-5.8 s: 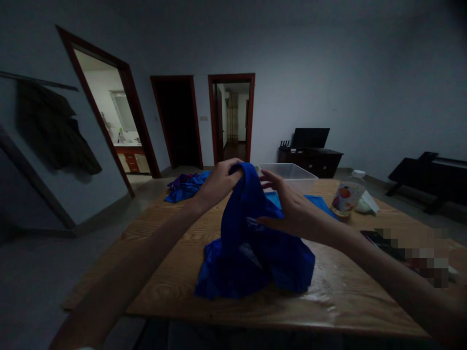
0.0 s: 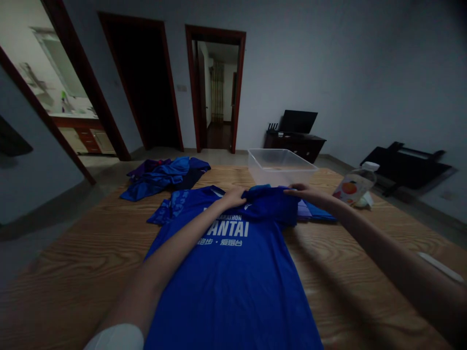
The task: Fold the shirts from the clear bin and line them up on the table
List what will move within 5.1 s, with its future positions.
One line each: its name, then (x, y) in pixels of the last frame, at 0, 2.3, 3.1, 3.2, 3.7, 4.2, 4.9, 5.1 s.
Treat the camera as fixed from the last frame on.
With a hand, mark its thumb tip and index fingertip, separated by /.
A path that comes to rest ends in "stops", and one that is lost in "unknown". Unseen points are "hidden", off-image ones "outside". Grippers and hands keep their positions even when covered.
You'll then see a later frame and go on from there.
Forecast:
blue Yantai marathon T-shirt: (230, 267) (230, 270) (219, 273) stops
right hand: (284, 193)/(285, 196) (275, 231)/(264, 221) (276, 243)/(265, 232) (274, 246)/(262, 235) stops

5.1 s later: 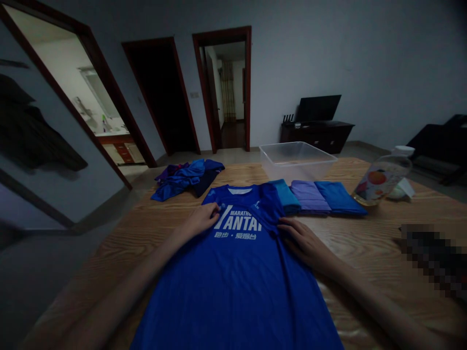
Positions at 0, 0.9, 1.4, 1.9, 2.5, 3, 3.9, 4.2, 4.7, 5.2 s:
blue Yantai marathon T-shirt: (236, 264) (237, 259) (230, 241) (228, 237) (231, 258) (229, 262) (230, 269) (230, 265) (223, 255) (195, 233)
left hand: (219, 212)/(218, 212) (222, 194)/(213, 195) (207, 164)/(203, 165) (198, 158)/(197, 158) (165, 268)/(184, 262) (163, 265)/(187, 260) (157, 282)/(175, 265) (197, 217)/(198, 209) (177, 207)/(175, 206) (144, 207)/(140, 210)
right hand: (288, 240)/(277, 228) (271, 189)/(273, 189) (266, 159)/(265, 157) (269, 152)/(268, 153) (301, 273)/(284, 265) (304, 277)/(285, 271) (316, 297)/(296, 283) (276, 214)/(270, 206) (274, 191)/(270, 190) (238, 175)/(234, 178)

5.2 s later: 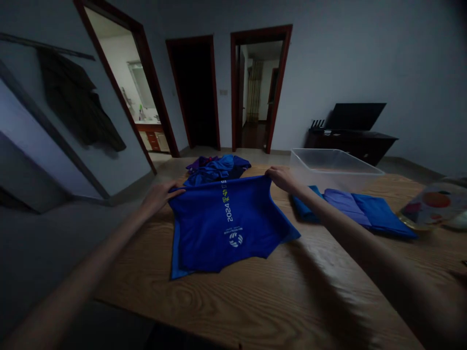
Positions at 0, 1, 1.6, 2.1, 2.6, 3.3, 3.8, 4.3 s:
blue Yantai marathon T-shirt: (228, 222) (228, 244) (227, 245) (225, 247) (232, 245) (256, 240) (252, 259) (249, 263)
left hand: (186, 190)/(180, 192) (183, 267)/(185, 257) (191, 244)/(194, 227) (216, 268)/(219, 238) (218, 281)/(220, 248) (285, 336)/(284, 289) (239, 236)/(239, 233) (231, 263)/(228, 243)
right hand: (271, 175)/(266, 176) (289, 221)/(281, 214) (272, 200)/(269, 196) (262, 221)/(260, 207) (277, 222)/(279, 217) (271, 193)/(268, 186) (253, 285)/(237, 274) (245, 342)/(234, 322)

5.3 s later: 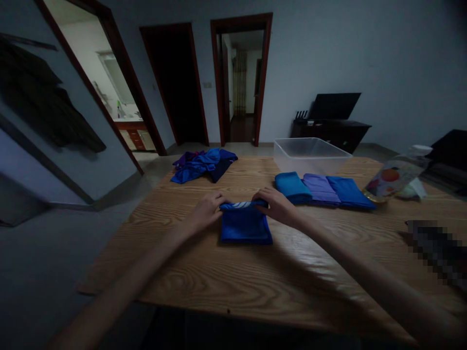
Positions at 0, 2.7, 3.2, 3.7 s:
blue Yantai marathon T-shirt: (245, 223) (267, 184) stops
blue sports shirt: (201, 164) (206, 160) (221, 171) (267, 259)
left hand: (223, 208)/(231, 205) (201, 158)/(203, 154) (232, 119)/(228, 130) (240, 176)/(237, 174)

